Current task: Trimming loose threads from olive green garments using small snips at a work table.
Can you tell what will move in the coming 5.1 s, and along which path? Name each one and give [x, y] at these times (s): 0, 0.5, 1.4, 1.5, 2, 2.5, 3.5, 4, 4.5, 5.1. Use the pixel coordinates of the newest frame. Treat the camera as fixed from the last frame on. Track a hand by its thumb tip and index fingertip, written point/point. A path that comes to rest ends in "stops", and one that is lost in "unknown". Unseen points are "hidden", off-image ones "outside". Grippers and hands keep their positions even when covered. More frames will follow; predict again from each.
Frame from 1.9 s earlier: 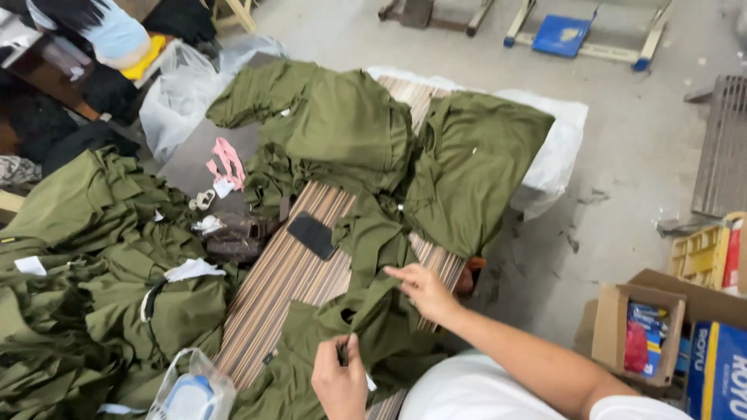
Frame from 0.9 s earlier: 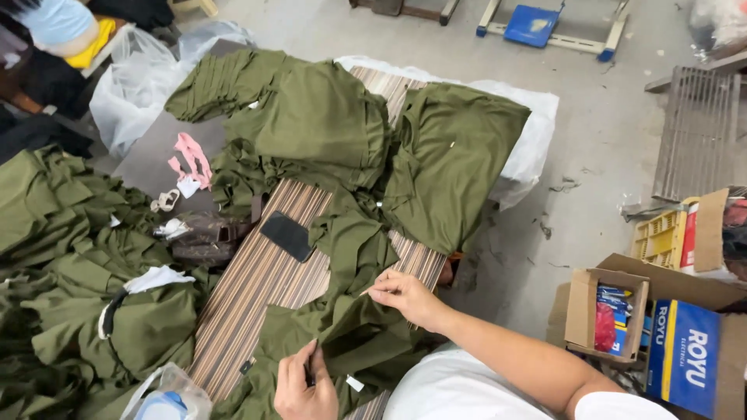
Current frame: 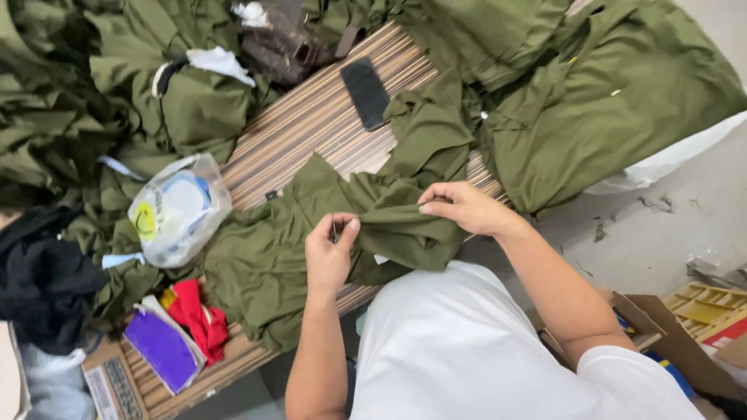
small thread snips with blue handle: [335, 232] [347, 223] [402, 214] [403, 214] [401, 212] [404, 220] [390, 214] [389, 219] [369, 219] [376, 198]
left hand: [356, 225]/[355, 221] [360, 212]/[338, 191] [408, 225]/[393, 199] [409, 225]/[395, 200] [408, 221]/[392, 197] [412, 225]/[396, 201] [409, 210]/[400, 200] [402, 206]/[402, 208] [384, 212]/[389, 220] [391, 188]/[396, 195]
right hand: [422, 211]/[420, 210] [420, 184]/[410, 181] [425, 198]/[409, 197] [426, 199]/[410, 197] [422, 200]/[410, 198] [414, 214]/[410, 202] [407, 224]/[402, 210] [409, 219]/[405, 209] [425, 236]/[419, 231] [412, 217]/[412, 210]

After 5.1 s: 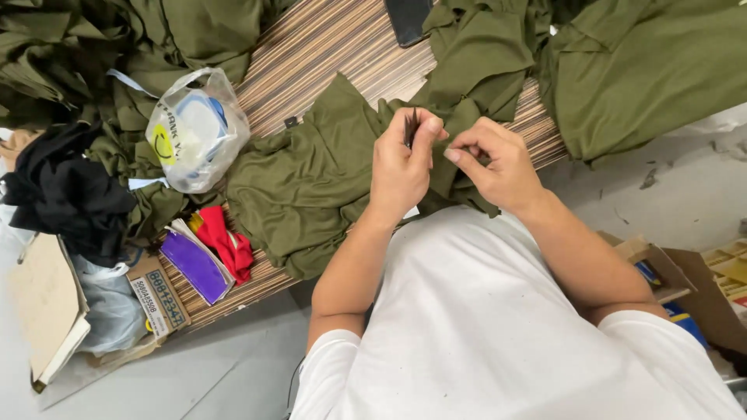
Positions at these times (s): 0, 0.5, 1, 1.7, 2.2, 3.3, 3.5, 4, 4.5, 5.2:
olive green shirt: [354, 173] [347, 174] [357, 173] [358, 177] [336, 177] [306, 184] [299, 184] [312, 174] [352, 167] [337, 172]
small thread snips with blue handle: [411, 129] [380, 126] [439, 138] [426, 155] [417, 163] [249, 229] [298, 212] [374, 186] [313, 167] [377, 155]
left hand: [430, 118]/[435, 127] [402, 121]/[404, 126] [459, 143]/[450, 145] [458, 165]/[462, 159] [426, 163]/[424, 165] [291, 203]/[297, 212] [359, 206]/[356, 202] [393, 198]/[387, 199] [337, 164]/[340, 166] [407, 162]/[411, 156]
right hand: [450, 153]/[451, 145] [486, 122]/[479, 130] [469, 138]/[469, 146] [454, 162]/[450, 172] [438, 170]/[438, 160] [394, 232]/[391, 219] [400, 221]/[379, 208] [431, 184]/[422, 168] [519, 172]/[509, 155] [498, 150]/[497, 141]

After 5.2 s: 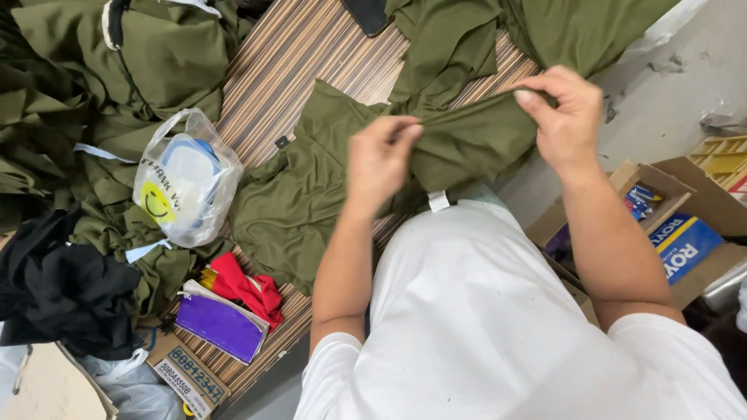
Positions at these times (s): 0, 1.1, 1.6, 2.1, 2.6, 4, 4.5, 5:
olive green shirt: [356, 169] [336, 174] [353, 175] [387, 160] [405, 144] [411, 140] [412, 138] [402, 146]
small thread snips with blue handle: [393, 136] [394, 119] [435, 120] [442, 93] [453, 110] [450, 95] [450, 97] [442, 98]
left hand: [426, 132]/[427, 127] [421, 118]/[420, 116] [454, 115]/[454, 114] [453, 80]/[452, 85] [474, 105]/[467, 106] [471, 79]/[471, 87] [473, 88]/[471, 101] [462, 83]/[463, 99]
right hand: [508, 94]/[504, 86] [475, 96]/[466, 93] [456, 130]/[462, 135] [501, 93]/[488, 98] [508, 65]/[497, 75] [509, 42]/[516, 31] [536, 6]/outside [497, 82]/[476, 58]

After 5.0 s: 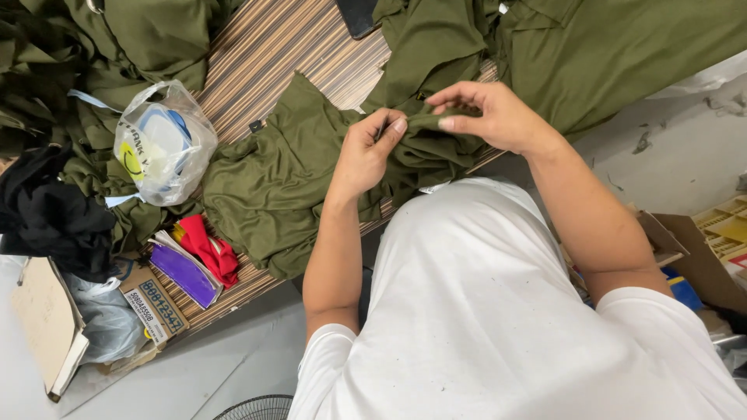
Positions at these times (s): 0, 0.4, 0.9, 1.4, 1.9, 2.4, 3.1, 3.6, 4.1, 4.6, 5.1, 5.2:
olive green shirt: [333, 169] [328, 169] [333, 168] [329, 166] [330, 165] [332, 166] [313, 171] [318, 179] [293, 183] [290, 185] [286, 183] [283, 180]
small thread snips with blue handle: [379, 132] [375, 125] [410, 128] [384, 121] [417, 129] [391, 130] [402, 157] [314, 193] [319, 179] [330, 175] [321, 163] [319, 157]
left hand: [401, 122]/[401, 137] [394, 118]/[394, 101] [422, 119]/[424, 118] [392, 112]/[400, 112] [427, 118]/[427, 111] [410, 115]/[413, 119] [414, 139]/[421, 144] [311, 159]/[327, 170] [318, 148]/[326, 152] [347, 161]/[352, 168] [339, 150]/[344, 159] [335, 147]/[341, 155]
right hand: [442, 124]/[430, 94] [449, 107]/[448, 91] [437, 116]/[435, 97] [431, 112]/[425, 96] [426, 112]/[421, 96] [417, 136]/[409, 113] [403, 143]/[411, 147] [403, 83]/[385, 44] [353, 170]/[353, 157] [369, 188]/[375, 189] [378, 189]/[396, 193] [375, 189]/[390, 192]

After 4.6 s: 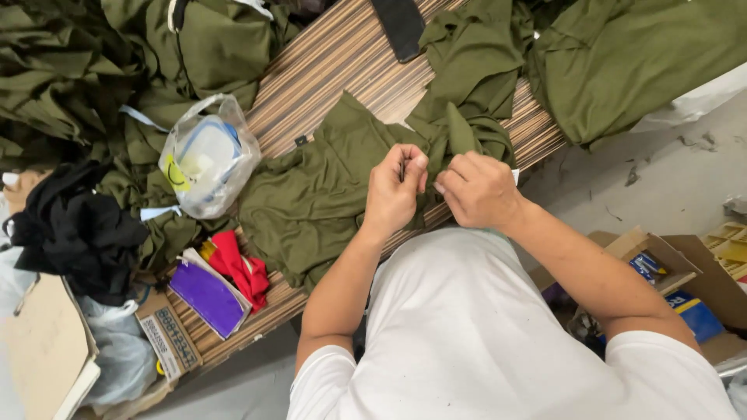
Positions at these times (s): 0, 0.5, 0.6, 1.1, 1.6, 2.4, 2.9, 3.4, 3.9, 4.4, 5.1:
olive green shirt: [362, 181] [352, 182] [349, 180] [344, 180] [354, 182] [374, 174] [374, 172] [401, 165] [396, 164] [383, 164] [380, 164]
small thread snips with blue handle: [402, 170] [388, 163] [385, 157] [383, 159] [403, 154] [413, 108] [454, 158] [388, 141] [367, 135] [466, 139] [467, 138]
left hand: [419, 156]/[424, 163] [406, 150]/[411, 158] [402, 148]/[407, 155] [401, 148]/[404, 156] [426, 151]/[418, 127] [428, 96]/[428, 96] [475, 146]/[466, 150] [415, 138]/[411, 143] [379, 128]/[366, 123] [473, 148]/[454, 115] [479, 146]/[455, 116]
right hand: [439, 181]/[444, 184] [445, 184]/[461, 189] [441, 186]/[454, 189] [430, 184]/[430, 182] [479, 129]/[479, 153] [507, 139]/[512, 136] [498, 127]/[486, 116] [476, 106]/[472, 100] [470, 100]/[466, 106] [476, 117]/[467, 118] [477, 120]/[467, 121]

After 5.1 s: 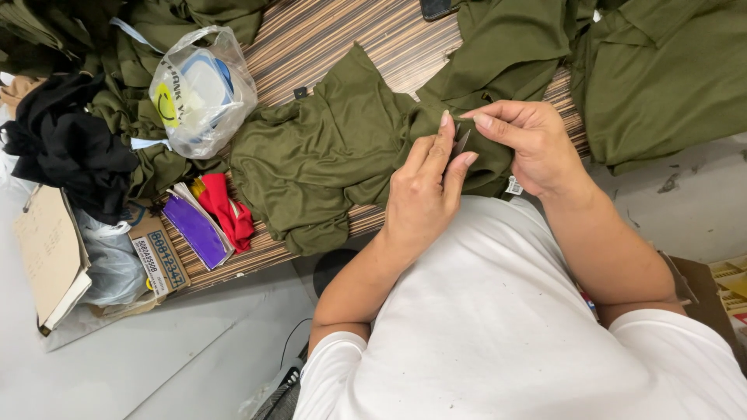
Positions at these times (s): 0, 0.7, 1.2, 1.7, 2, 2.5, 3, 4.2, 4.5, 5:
olive green shirt: [362, 149] [361, 150] [360, 149] [357, 149] [343, 152] [349, 157] [372, 149] [360, 156] [354, 159] [360, 155]
small thread snips with blue handle: [459, 145] [451, 150] [374, 146] [368, 148] [436, 171] [353, 218] [232, 288] hidden hidden hidden
left hand: [470, 156]/[451, 116] [467, 155]/[444, 116] [406, 120]/[382, 116] [364, 106]/[390, 108] [435, 178]/[424, 174] [454, 174]/[430, 189] [124, 383]/[174, 359] [482, 128]/[482, 102] [444, 115]/[437, 105] [367, 123]/[344, 87]
right hand: [483, 117]/[474, 114] [473, 143]/[463, 131] [468, 147]/[463, 132] [458, 152]/[452, 145] [450, 151]/[447, 149] [465, 143]/[450, 135] [483, 99]/[491, 97] [579, 39]/[561, 90] [510, 116]/[554, 141] [678, 130]/[641, 167]

